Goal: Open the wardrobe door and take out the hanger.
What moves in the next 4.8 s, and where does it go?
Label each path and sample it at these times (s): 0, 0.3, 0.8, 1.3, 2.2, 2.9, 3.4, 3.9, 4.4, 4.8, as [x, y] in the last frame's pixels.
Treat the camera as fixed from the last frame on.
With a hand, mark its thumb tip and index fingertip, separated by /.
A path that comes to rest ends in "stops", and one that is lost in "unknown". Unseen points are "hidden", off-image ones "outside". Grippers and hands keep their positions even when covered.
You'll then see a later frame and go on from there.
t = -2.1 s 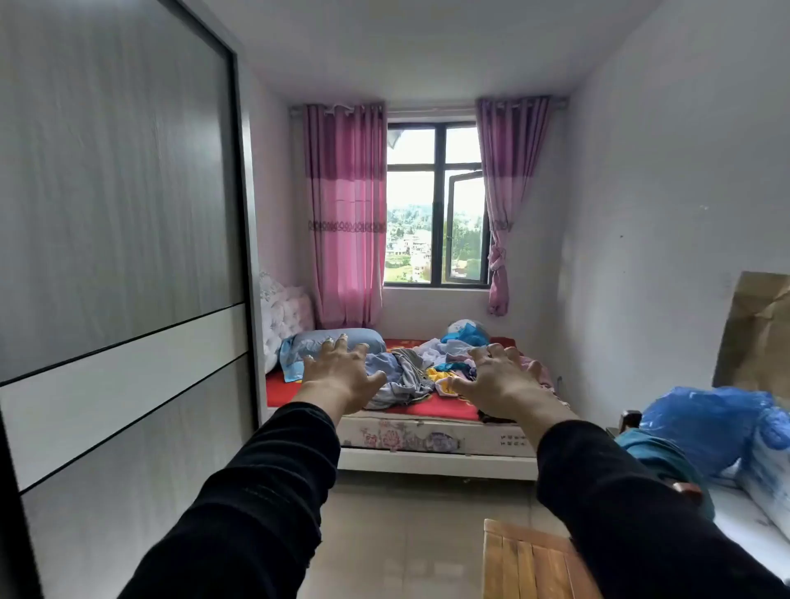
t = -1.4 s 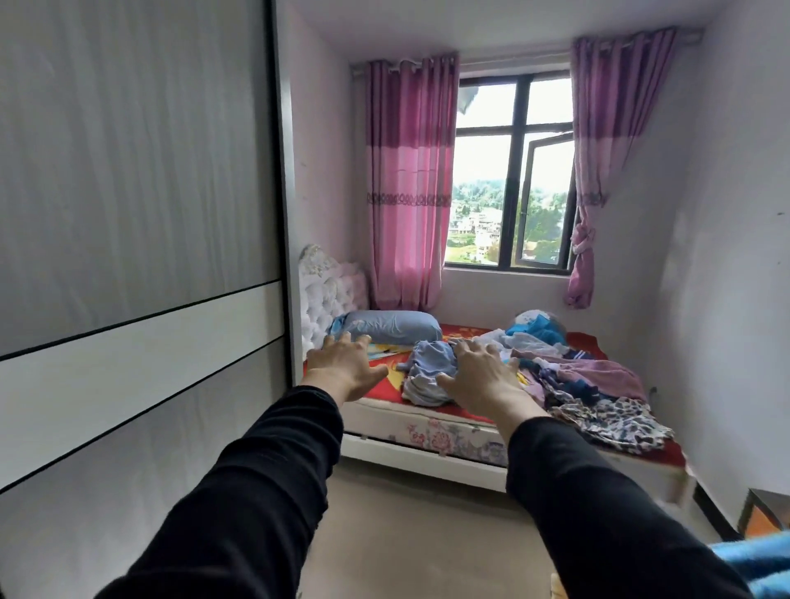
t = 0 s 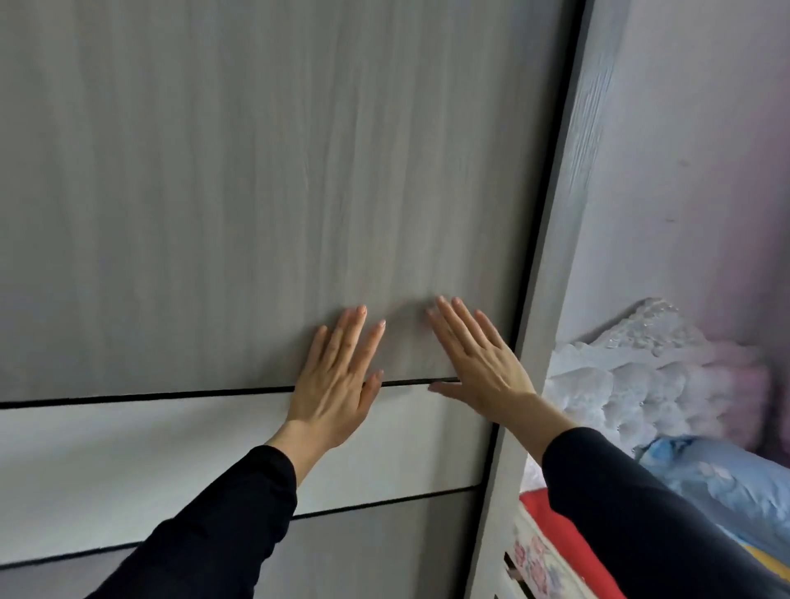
grey sliding wardrobe door with white stripe: [265, 272] [275, 274] [242, 298] [72, 295] outside outside outside hidden hidden hidden
left hand: [378, 369]/[374, 320] [370, 362]/[369, 318] [329, 364]/[328, 320] [197, 379]/[174, 322] outside outside outside [255, 292]/[246, 247] [325, 211]/[327, 175] [321, 204]/[325, 171]
right hand: [428, 391]/[434, 307] [427, 384]/[424, 306] [393, 383]/[387, 308] [281, 391]/[261, 314] outside outside outside [330, 315]/[329, 293] [389, 247]/[391, 233] [405, 235]/[407, 232]

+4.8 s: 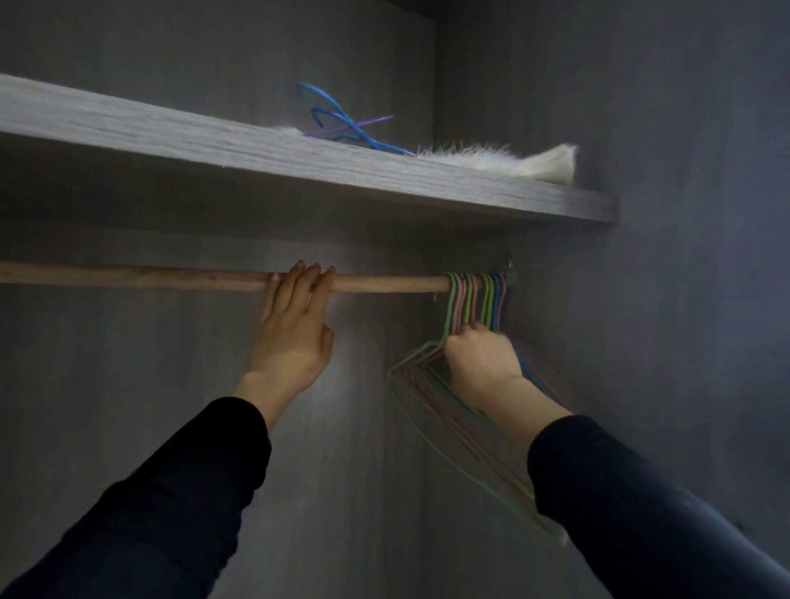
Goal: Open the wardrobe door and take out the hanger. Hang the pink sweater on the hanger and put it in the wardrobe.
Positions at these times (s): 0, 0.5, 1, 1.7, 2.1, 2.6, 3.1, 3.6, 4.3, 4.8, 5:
light green wire hanger: [451, 401] [438, 394] [458, 513] hidden hidden hidden hidden hidden hidden hidden hidden
left hand: [325, 326]/[327, 275] [324, 332]/[328, 274] [358, 373]/[352, 311] unknown
right hand: [457, 359]/[456, 351] [418, 332]/[429, 329] [467, 468]/[476, 493] unknown

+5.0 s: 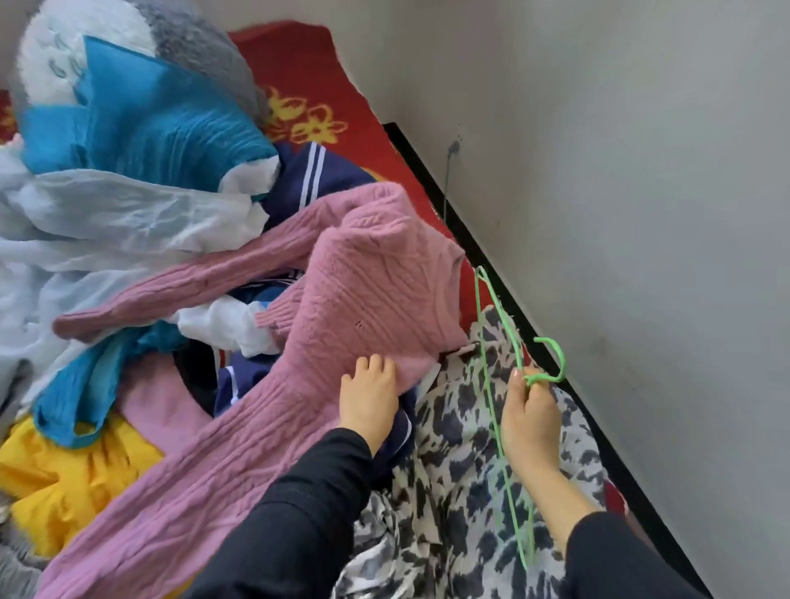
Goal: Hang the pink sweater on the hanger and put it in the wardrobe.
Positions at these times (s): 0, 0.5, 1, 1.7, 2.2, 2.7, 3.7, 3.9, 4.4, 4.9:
light green wire hanger: [509, 389] [441, 404] [528, 375] outside outside hidden hidden hidden hidden outside
pink cable-knit sweater: [364, 315] [364, 342] [371, 392] [441, 499] [435, 421] [49, 234] [220, 485] [248, 469] [178, 475] [197, 424]
left hand: [382, 386]/[384, 366] [365, 446]/[362, 456] [320, 347]/[334, 354] [521, 424]/[511, 405] [263, 348]/[309, 356] unknown
right hand: [518, 368]/[507, 400] [418, 343]/[430, 366] [456, 448]/[455, 405] outside [756, 578]/[685, 486] unknown

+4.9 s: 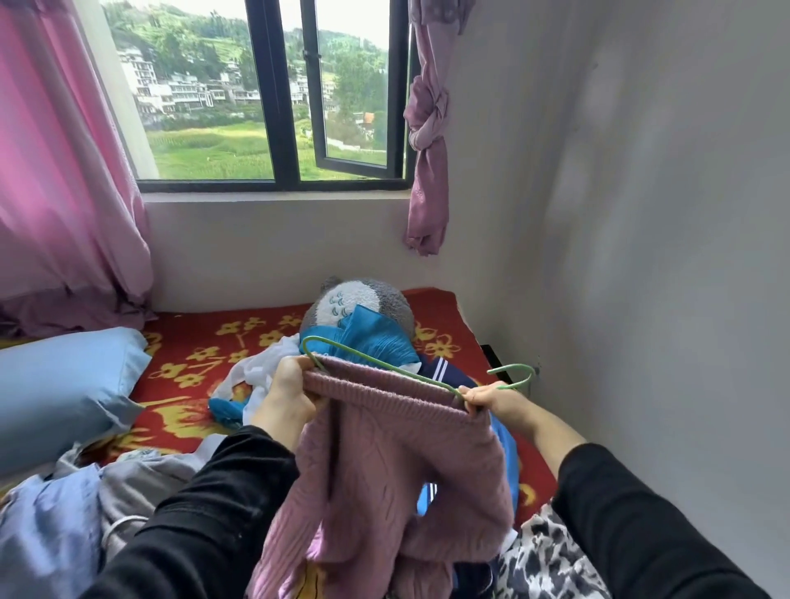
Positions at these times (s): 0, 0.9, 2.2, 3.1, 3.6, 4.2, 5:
pink cable-knit sweater: [395, 482] [377, 480] outside hidden hidden hidden hidden
left hand: [316, 361]/[324, 356] [341, 365]/[345, 373] unknown
right hand: [464, 402]/[473, 419] [394, 372]/[414, 385] unknown

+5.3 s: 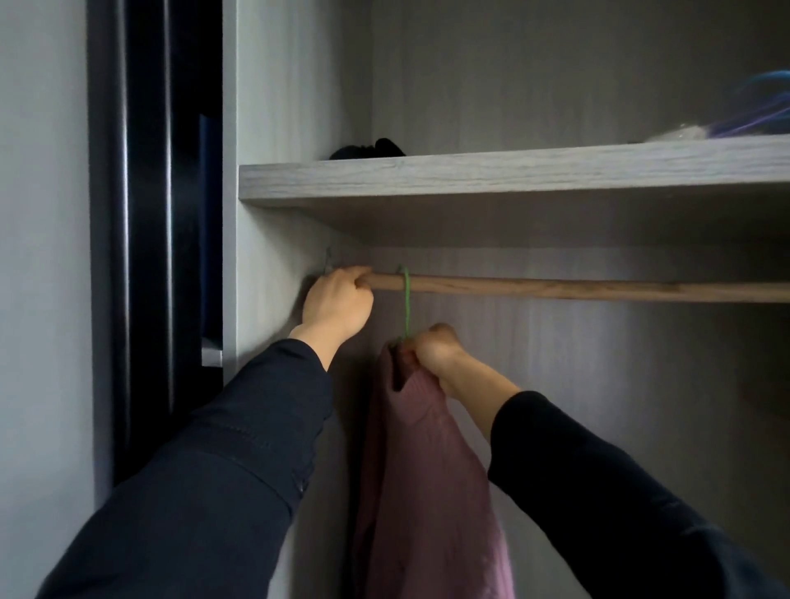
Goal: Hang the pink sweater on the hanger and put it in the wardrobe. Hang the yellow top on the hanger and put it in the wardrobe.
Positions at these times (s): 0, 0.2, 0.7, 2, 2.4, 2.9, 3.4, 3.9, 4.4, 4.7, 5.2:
light green wire hanger: [407, 331] [392, 334] [345, 353] hidden hidden hidden hidden hidden hidden hidden hidden
pink cable-knit sweater: [426, 488] [413, 486] [362, 474] [416, 425] [416, 425] [416, 425] [416, 425] hidden hidden hidden hidden
left hand: [357, 278]/[368, 262] [357, 274]/[365, 260] [358, 260]/[359, 271] [688, 328]/[693, 281] [689, 329]/[694, 280] [722, 360]/[704, 288] outside unknown
right hand: [410, 346]/[408, 350] [398, 354]/[387, 358] [361, 357]/[347, 357] outside outside outside outside unknown

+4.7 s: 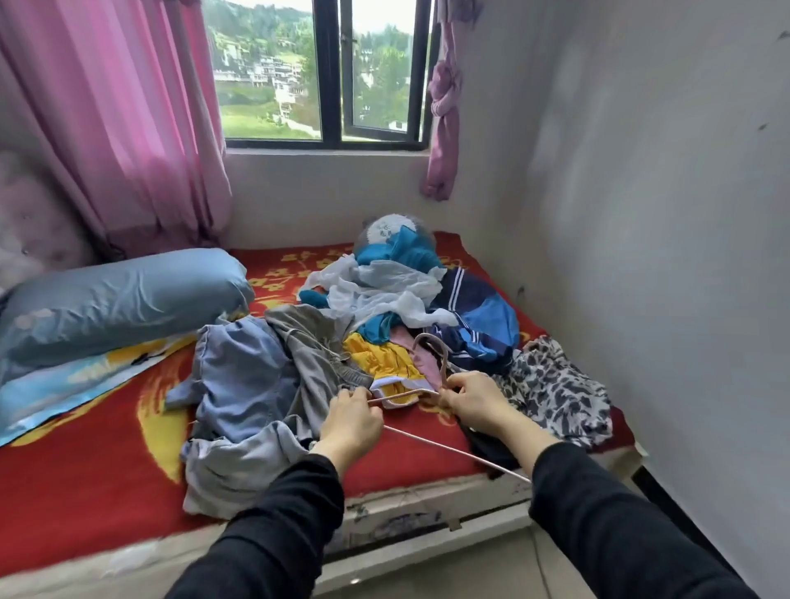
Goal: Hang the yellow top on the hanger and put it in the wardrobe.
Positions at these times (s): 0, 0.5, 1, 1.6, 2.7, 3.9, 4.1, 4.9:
pale pink wire hanger: [442, 416] [451, 337] [444, 338] [441, 344] [440, 183] [410, 206] [391, 234] [407, 238]
yellow top with white collar: [385, 368] [385, 368] [385, 368] [389, 355] [392, 235] [399, 301] [394, 291] [400, 279]
left hand: [371, 406]/[365, 401] [393, 349]/[389, 350] [388, 379]/[381, 385] [385, 352]/[387, 355] [376, 178]/[375, 187] [388, 233]/[380, 257] [370, 232]/[376, 244] [362, 233]/[361, 238]
right hand: [439, 393]/[443, 404] [454, 324]/[460, 336] [447, 329]/[449, 338] [445, 337]/[447, 346] [430, 184]/[434, 192] [437, 214]/[432, 214] [417, 235]/[408, 244] [431, 227]/[430, 233]

